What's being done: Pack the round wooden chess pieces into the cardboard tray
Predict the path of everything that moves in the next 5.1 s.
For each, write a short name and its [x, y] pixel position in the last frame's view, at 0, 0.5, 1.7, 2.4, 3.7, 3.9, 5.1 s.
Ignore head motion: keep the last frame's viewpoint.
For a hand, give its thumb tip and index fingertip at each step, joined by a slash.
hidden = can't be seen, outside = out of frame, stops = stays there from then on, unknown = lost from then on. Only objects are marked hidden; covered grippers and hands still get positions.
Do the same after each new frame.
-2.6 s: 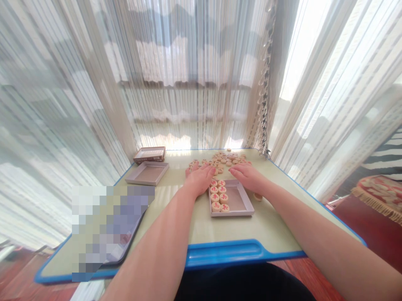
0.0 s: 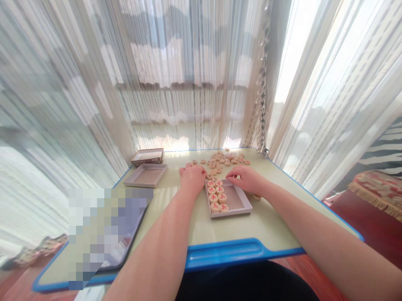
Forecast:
round wooden chess piece with red character: hidden hidden [221, 172] [233, 189] [232, 192] [229, 197] [227, 205]
left hand: [204, 173]/[205, 174] [205, 173]/[207, 173] [219, 169]/[222, 168] [212, 166]/[216, 167] [209, 172]/[212, 174] stops
right hand: [230, 178]/[227, 181] [231, 178]/[227, 181] [229, 176]/[225, 168] [231, 179]/[229, 180] [236, 194]/[231, 191] [234, 200]/[229, 196] [234, 211]/[228, 204]

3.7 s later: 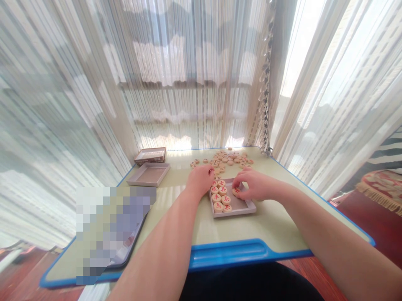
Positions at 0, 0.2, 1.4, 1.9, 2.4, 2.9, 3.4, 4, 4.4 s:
round wooden chess piece with red character: [236, 191] [232, 197] [230, 205] stops
right hand: [240, 193]/[234, 191] [237, 200]/[232, 196] [237, 211]/[231, 204] [236, 198]/[233, 200] [237, 199]/[235, 203] [236, 199]/[235, 203] [236, 200]/[239, 206] [236, 199]/[234, 203] [236, 199]/[234, 203]

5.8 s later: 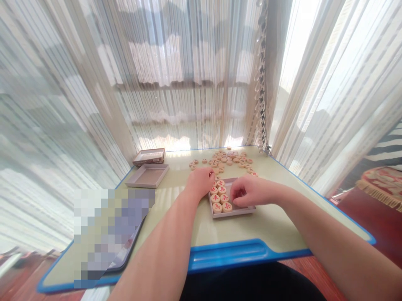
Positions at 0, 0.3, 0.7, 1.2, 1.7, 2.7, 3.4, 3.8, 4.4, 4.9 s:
left hand: [213, 174]/[213, 179] [212, 174]/[213, 178] [201, 167]/[201, 160] [198, 169]/[198, 168] [202, 168]/[204, 170] [202, 167]/[204, 173] [199, 166]/[203, 171] [198, 166]/[198, 166] [191, 154]/[195, 154] [197, 159]/[201, 159]
right hand: [238, 201]/[235, 204] [237, 178]/[231, 172] [238, 179]/[233, 180] [238, 188]/[233, 176] [263, 193]/[251, 186] [238, 190]/[243, 170] [224, 171]/[222, 161] [228, 170]/[222, 168] [225, 164]/[223, 167] [228, 161]/[224, 164]

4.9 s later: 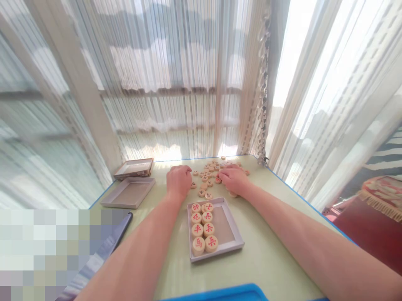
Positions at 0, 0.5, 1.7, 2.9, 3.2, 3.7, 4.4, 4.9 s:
left hand: [186, 172]/[191, 172] [199, 177]/[203, 175] [202, 185]/[202, 184] [186, 176]/[188, 176] [190, 174]/[188, 179] stops
right hand: [221, 174]/[217, 177] [219, 181]/[215, 182] [228, 179]/[223, 180] [222, 181]/[221, 182] [222, 181]/[221, 180] [229, 171]/[225, 171] [230, 198]/[242, 204] [228, 183]/[231, 190]

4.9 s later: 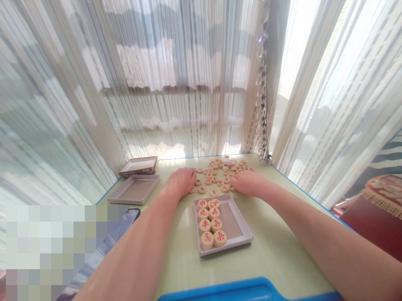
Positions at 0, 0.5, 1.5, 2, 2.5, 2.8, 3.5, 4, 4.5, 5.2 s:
round wooden chess piece with red character: hidden hidden hidden hidden [231, 186] [222, 208] stops
right hand: [233, 180]/[236, 188] [243, 170]/[246, 167] [233, 181]/[237, 184] [239, 186]/[238, 186] [233, 189]/[234, 191] [232, 189]/[238, 191] [244, 183]/[240, 182] [237, 167]/[235, 163] [238, 165]/[237, 161] [238, 161]/[239, 156]

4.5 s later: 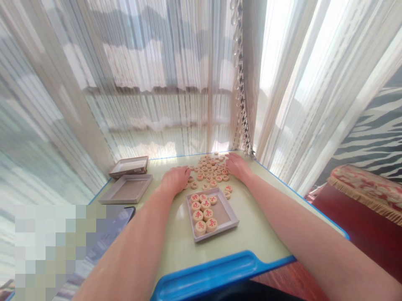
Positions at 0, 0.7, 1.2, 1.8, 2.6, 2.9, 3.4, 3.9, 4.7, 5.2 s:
round wooden chess piece with red character: [213, 200] [213, 200] [213, 200] [213, 200] [212, 201] [207, 191] [207, 195] [212, 199] [200, 194] [199, 198]
right hand: [226, 162]/[225, 158] [226, 159]/[226, 153] [219, 163]/[224, 157] [225, 165]/[222, 164] [215, 204]/[213, 198] [212, 196]/[208, 191] [211, 196]/[205, 195] [218, 204]/[208, 200] [203, 197]/[200, 193] [202, 197]/[197, 197]

